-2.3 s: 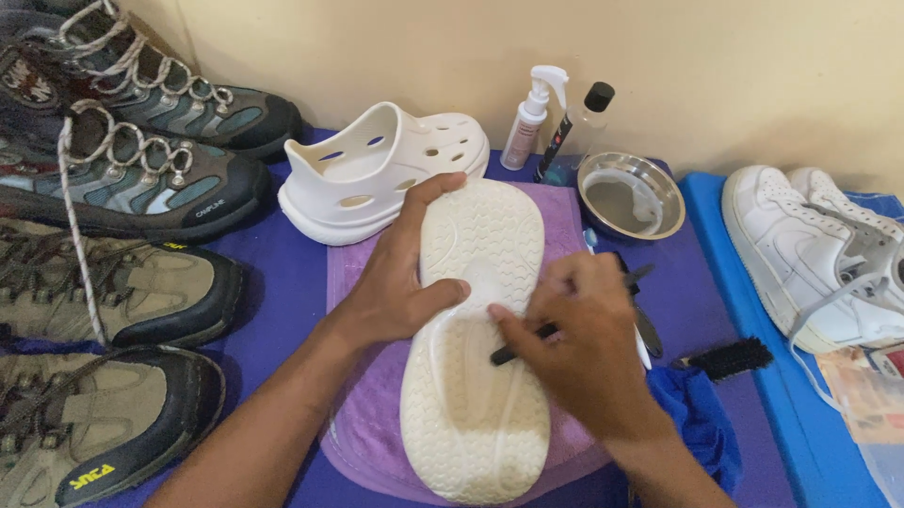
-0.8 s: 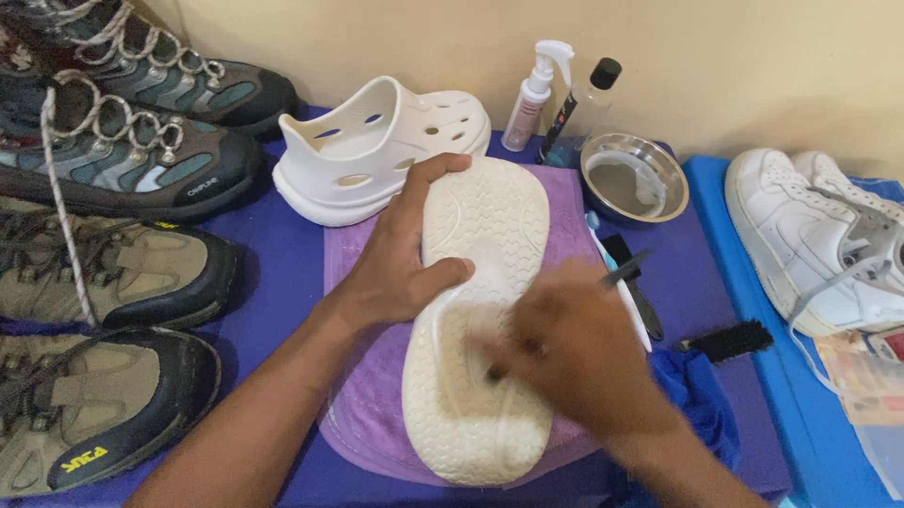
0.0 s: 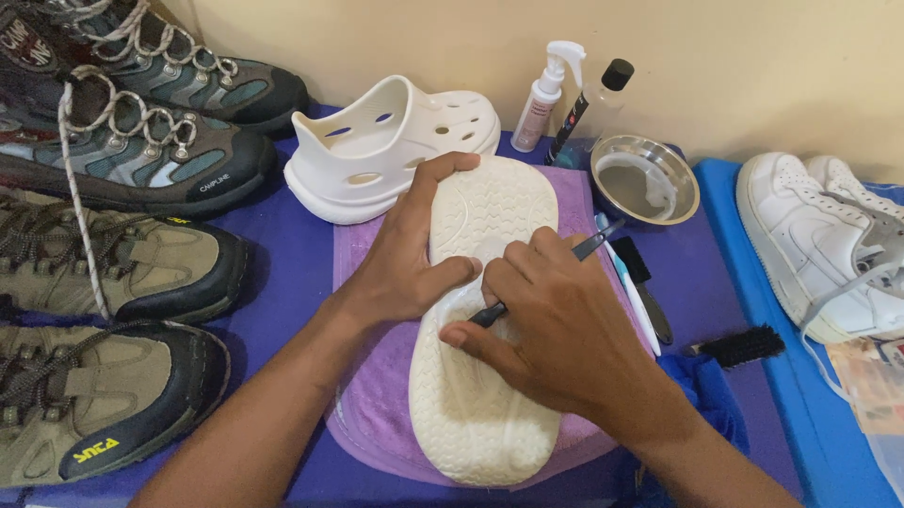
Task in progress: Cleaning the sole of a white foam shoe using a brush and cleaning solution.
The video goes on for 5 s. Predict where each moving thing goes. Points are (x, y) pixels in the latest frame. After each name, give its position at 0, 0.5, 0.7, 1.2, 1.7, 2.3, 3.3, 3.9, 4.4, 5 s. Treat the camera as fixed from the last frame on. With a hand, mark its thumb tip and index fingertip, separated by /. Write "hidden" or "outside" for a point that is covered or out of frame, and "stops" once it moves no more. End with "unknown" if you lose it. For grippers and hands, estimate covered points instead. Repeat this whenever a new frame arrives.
thin black toothbrush: (540, 278) (515, 312) (495, 328) (514, 293) (518, 291) (545, 302) (550, 373) (606, 379) (619, 397) (637, 389)
right hand: (436, 334)/(501, 306) (445, 355)/(477, 352) (419, 378)/(452, 367) (428, 333)/(466, 320) (437, 328)/(456, 326) (468, 341)/(496, 336) (478, 432)/(505, 418) (527, 395)/(558, 393) (540, 431)/(564, 417) (564, 413)/(592, 400)

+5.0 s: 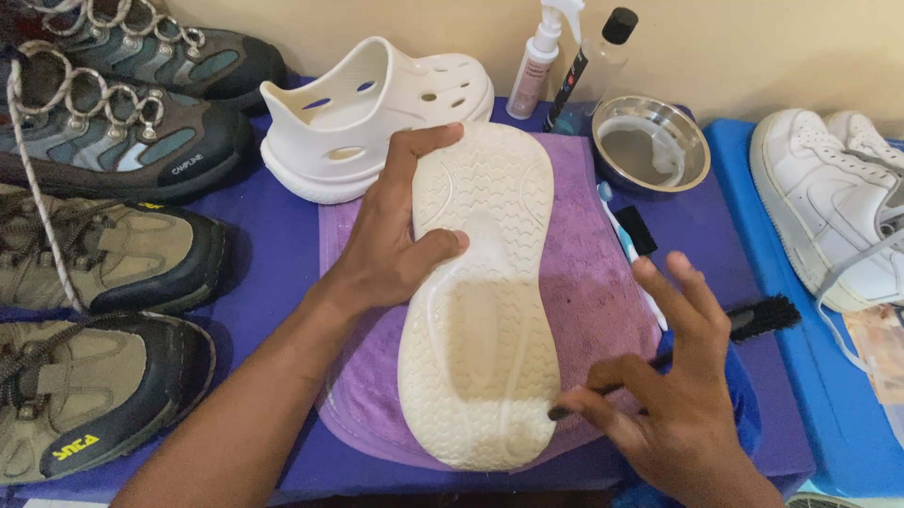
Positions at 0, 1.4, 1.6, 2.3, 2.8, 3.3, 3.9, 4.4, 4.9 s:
thin black toothbrush: (643, 370) (531, 342) (494, 365) (499, 302) (481, 346) (651, 320) (623, 325) stops
blue cloth: (734, 402) (734, 402) (734, 402) (734, 402) (734, 402) (734, 402) (734, 402) (698, 418) (639, 396)
left hand: (455, 240)/(453, 134) (457, 242)/(457, 135) (454, 240)/(456, 134) (449, 239)/(457, 135) (455, 232)/(457, 135) (452, 234)/(447, 136) (441, 224)/(450, 132) (447, 240)/(455, 135) (456, 232)/(449, 108)
right hand: (564, 397)/(594, 383) (445, 390)/(487, 379) (398, 444)/(452, 413) (401, 344)/(454, 330) (375, 407)/(440, 361) (583, 295)/(623, 327) (639, 402)/(686, 337) (723, 443)/(705, 425) unknown

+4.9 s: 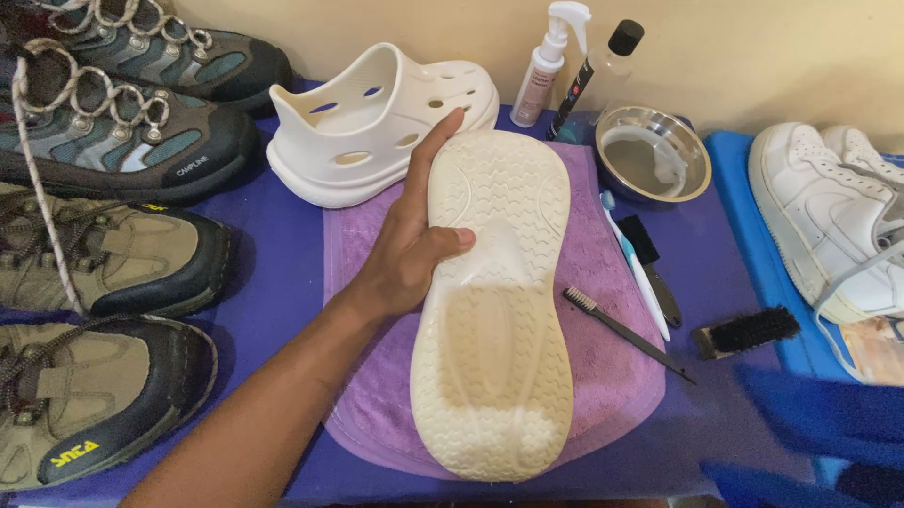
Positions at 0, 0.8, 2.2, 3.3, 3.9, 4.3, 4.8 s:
blue cloth: (661, 408) (467, 330) (546, 398) (486, 384) (521, 454) (559, 414) (479, 164)
left hand: (464, 238)/(458, 115) (447, 209)/(461, 117) (437, 206)/(460, 130) (435, 199)/(460, 129) (434, 201)/(461, 131) (433, 202)/(458, 129) (440, 211)/(456, 134)

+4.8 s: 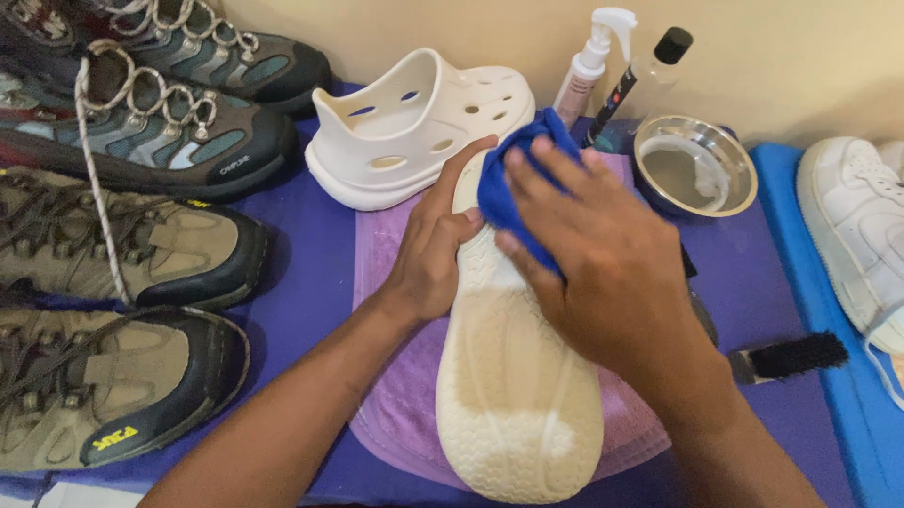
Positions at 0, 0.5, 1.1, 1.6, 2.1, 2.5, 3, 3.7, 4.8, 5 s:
white foam clog: (517, 325) (520, 320) (518, 330) (515, 334) (509, 332) (514, 325) (509, 324) (493, 326) (509, 290) (508, 279)
blue cloth: (525, 176) (546, 328) (493, 158) (491, 251) (511, 276) (505, 315) (710, 237) (651, 402) (653, 422) (653, 422)
left hand: (471, 216)/(490, 139) (472, 217)/(492, 134) (462, 216)/(491, 167) (443, 181)/(459, 118) (420, 157)/(480, 125) (432, 161)/(480, 129) (503, 190)/(495, 127) (480, 185)/(469, 134) (433, 154)/(476, 144) (440, 162)/(506, 150)
right hand: (499, 234)/(496, 184) (584, 355)/(562, 346) (474, 199)/(476, 151) (453, 322)/(457, 280) (431, 360)/(454, 325) (434, 426)/(471, 392) (693, 254)/(728, 233) (674, 384)/(666, 367) (573, 423)/(597, 314) (552, 397)/(595, 299)

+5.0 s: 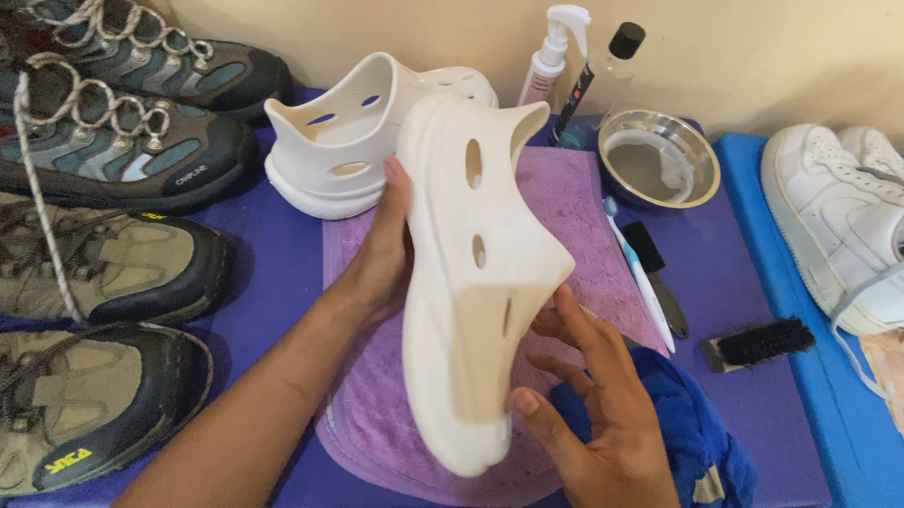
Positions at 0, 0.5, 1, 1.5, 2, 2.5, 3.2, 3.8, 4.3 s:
white foam clog: (477, 279) (460, 237) (463, 197) (451, 185) (462, 217) (472, 249) (475, 280) (480, 264) (478, 246)
thin black toothbrush: (631, 343) (624, 337) (673, 314) (659, 334) (661, 330) (610, 333) (631, 324) (621, 320) (621, 320)
left hand: (401, 164)/(472, 150) (387, 178)/(419, 130) (440, 218)/(337, 121) (435, 198)/(333, 103) (333, 132)/(400, 99) (361, 200)/(396, 168) (426, 270)/(428, 255) (431, 274)/(428, 273) (437, 246)/(440, 246)
right hand: (522, 396)/(563, 295) (611, 343)/(609, 318) (674, 316)/(683, 307) (654, 334)/(653, 319) (636, 324)/(631, 303) (587, 334)/(576, 318) (672, 351)/(684, 331) (648, 302)/(654, 298) (653, 300)/(666, 273)

